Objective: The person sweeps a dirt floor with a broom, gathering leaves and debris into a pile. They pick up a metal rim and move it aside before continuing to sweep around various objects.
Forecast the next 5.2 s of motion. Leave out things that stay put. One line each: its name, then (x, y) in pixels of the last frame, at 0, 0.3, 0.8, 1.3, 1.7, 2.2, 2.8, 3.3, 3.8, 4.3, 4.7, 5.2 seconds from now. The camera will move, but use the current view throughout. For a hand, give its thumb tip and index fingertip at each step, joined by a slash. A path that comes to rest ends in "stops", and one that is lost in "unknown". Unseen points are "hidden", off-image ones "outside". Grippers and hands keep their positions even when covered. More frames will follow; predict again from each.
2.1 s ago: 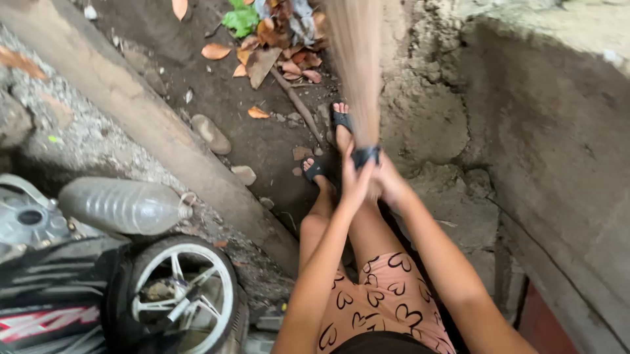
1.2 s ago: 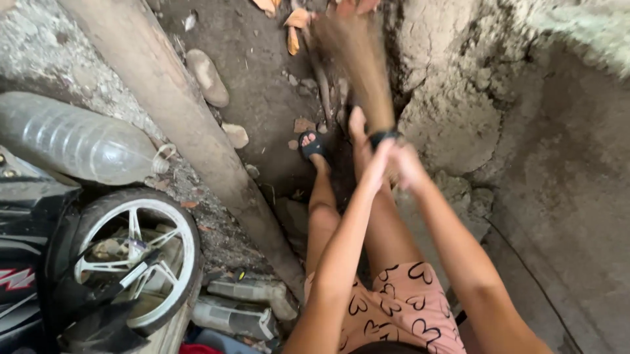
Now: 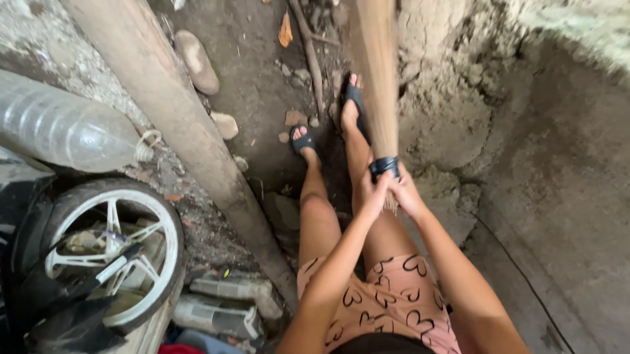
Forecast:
stick broom with black binding: (378, 79) (383, 64) (339, 34) (339, 24) outside outside outside outside outside outside outside outside
left hand: (389, 175)/(376, 153) (375, 147)/(356, 118) (347, 114)/(347, 103) (322, 114)/(324, 111) (347, 103)/(342, 90) (377, 40)/(376, 30) outside (379, 82)/(370, 70) (334, 98)/(319, 81) outside outside outside
right hand: (381, 178)/(383, 165) (370, 153)/(373, 140) (343, 126)/(340, 116) (315, 115)/(319, 104) (341, 102)/(347, 88) (364, 44)/(370, 36) outside (381, 86)/(380, 78) (333, 111)/(336, 96) outside outside outside

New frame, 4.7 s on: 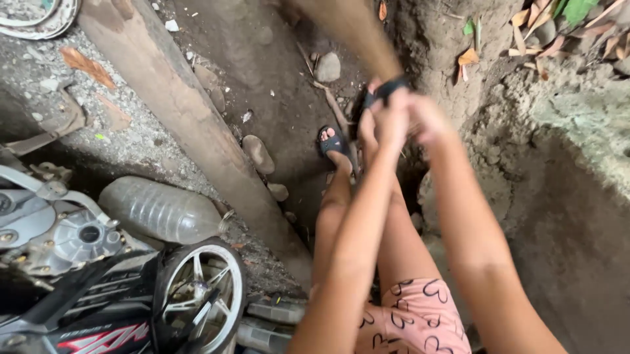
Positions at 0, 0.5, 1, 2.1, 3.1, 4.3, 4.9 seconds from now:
stick broom with black binding: (360, 37) (380, 76) (395, 79) outside outside (590, 81) outside
left hand: (399, 90)/(387, 92) (409, 162)/(389, 137) (422, 156)/(409, 142) (522, 276)/(546, 226) (504, 286)/(471, 264) (450, 105)/(450, 91) (446, 40)/(451, 36)
right hand: (394, 98)/(384, 101) (403, 164)/(404, 148) (419, 165)/(418, 160) (549, 345)/(548, 298) (452, 346)/(459, 293) (527, 82)/(510, 79) (559, 32)/(560, 23)

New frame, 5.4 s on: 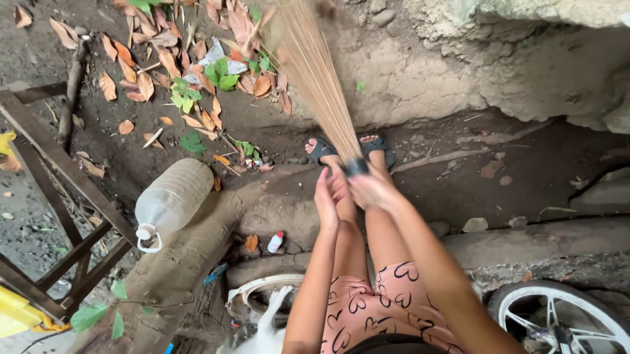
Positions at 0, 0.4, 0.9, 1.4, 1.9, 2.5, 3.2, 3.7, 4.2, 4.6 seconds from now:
stick broom with black binding: (323, 96) (298, 141) (267, 141) (306, 107) (292, 110) (267, 171) (256, 193) (249, 208) (238, 189) (241, 159)
left hand: (321, 181)/(327, 170) (313, 198)/(315, 193) (287, 204)/(285, 191) (344, 139)/(340, 130) (326, 155)/(315, 141) (304, 193)/(301, 185) (298, 220)/(290, 212) (285, 224)/(282, 220) (272, 214)/(264, 207) (272, 201)/(260, 184)
right hand: (353, 180)/(351, 165) (307, 209)/(309, 194) (284, 214)/(285, 201) (348, 162)/(348, 162) (330, 169)/(328, 155) (309, 201)/(310, 188) (302, 232)/(296, 213) (289, 236)/(285, 222) (281, 222)/(280, 205) (272, 211)/(273, 193)

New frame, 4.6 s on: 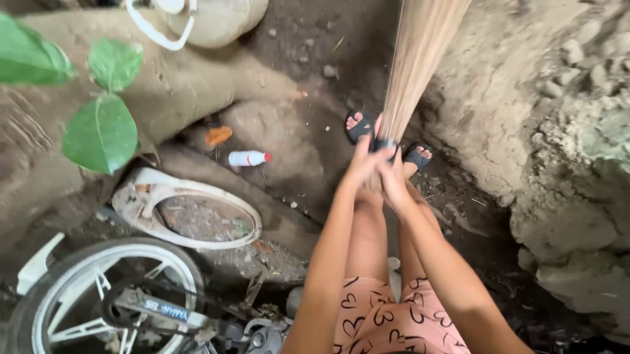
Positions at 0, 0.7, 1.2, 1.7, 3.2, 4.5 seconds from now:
stick broom with black binding: (409, 74) (359, 74) outside outside outside hidden
left hand: (393, 150)/(382, 116) (374, 179)/(355, 147) (474, 44)/(450, 30) outside/(370, 8) outside unknown
right hand: (376, 159)/(385, 139) (360, 184)/(370, 159) (472, 50)/(480, 29) (387, 19)/(375, 31) outside unknown

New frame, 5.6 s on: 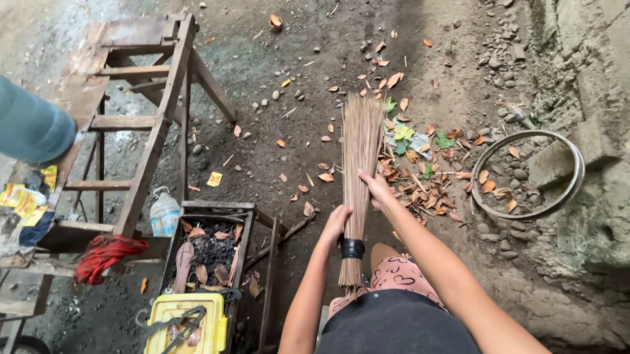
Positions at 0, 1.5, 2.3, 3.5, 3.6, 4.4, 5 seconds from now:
stick broom with black binding: (359, 182) (306, 157) (438, 242) (369, 122) (371, 156) (357, 171) (373, 157)
pile of leaves and debris: (413, 157) (413, 157) (413, 157) (387, 136) (382, 125) (368, 98) (368, 98)
left hand: (350, 207)/(353, 213) (309, 174)/(306, 176) (381, 215)/(388, 215) (362, 153)/(362, 154) (348, 162)/(350, 166) (336, 166)/(332, 172) (350, 161)/(350, 166)
right hand: (360, 171)/(356, 174) (345, 226)/(350, 192) (405, 236)/(403, 241) (357, 154)/(361, 156) (343, 158)/(349, 164) (336, 163)/(332, 164) (343, 168)/(340, 170)

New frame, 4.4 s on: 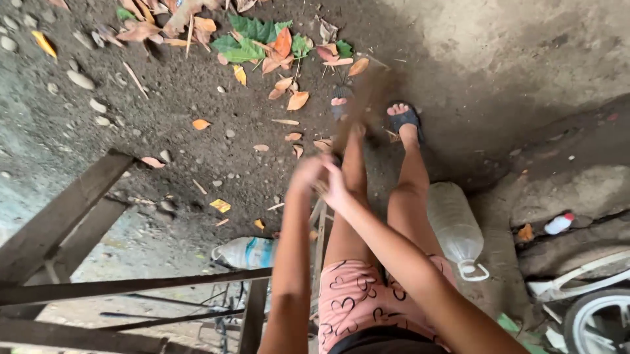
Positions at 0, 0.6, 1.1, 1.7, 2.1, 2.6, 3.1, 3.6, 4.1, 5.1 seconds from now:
stick broom with black binding: (354, 118) (354, 75) outside outside outside outside outside outside outside outside
left hand: (327, 157)/(329, 162) (348, 156)/(351, 152) (420, 136)/(428, 118) outside outside unknown
right hand: (325, 161)/(318, 158) (346, 165)/(341, 161) (529, 89)/(521, 97) (488, 50)/(493, 37) outside/(618, 89) outside outside outside outside outside

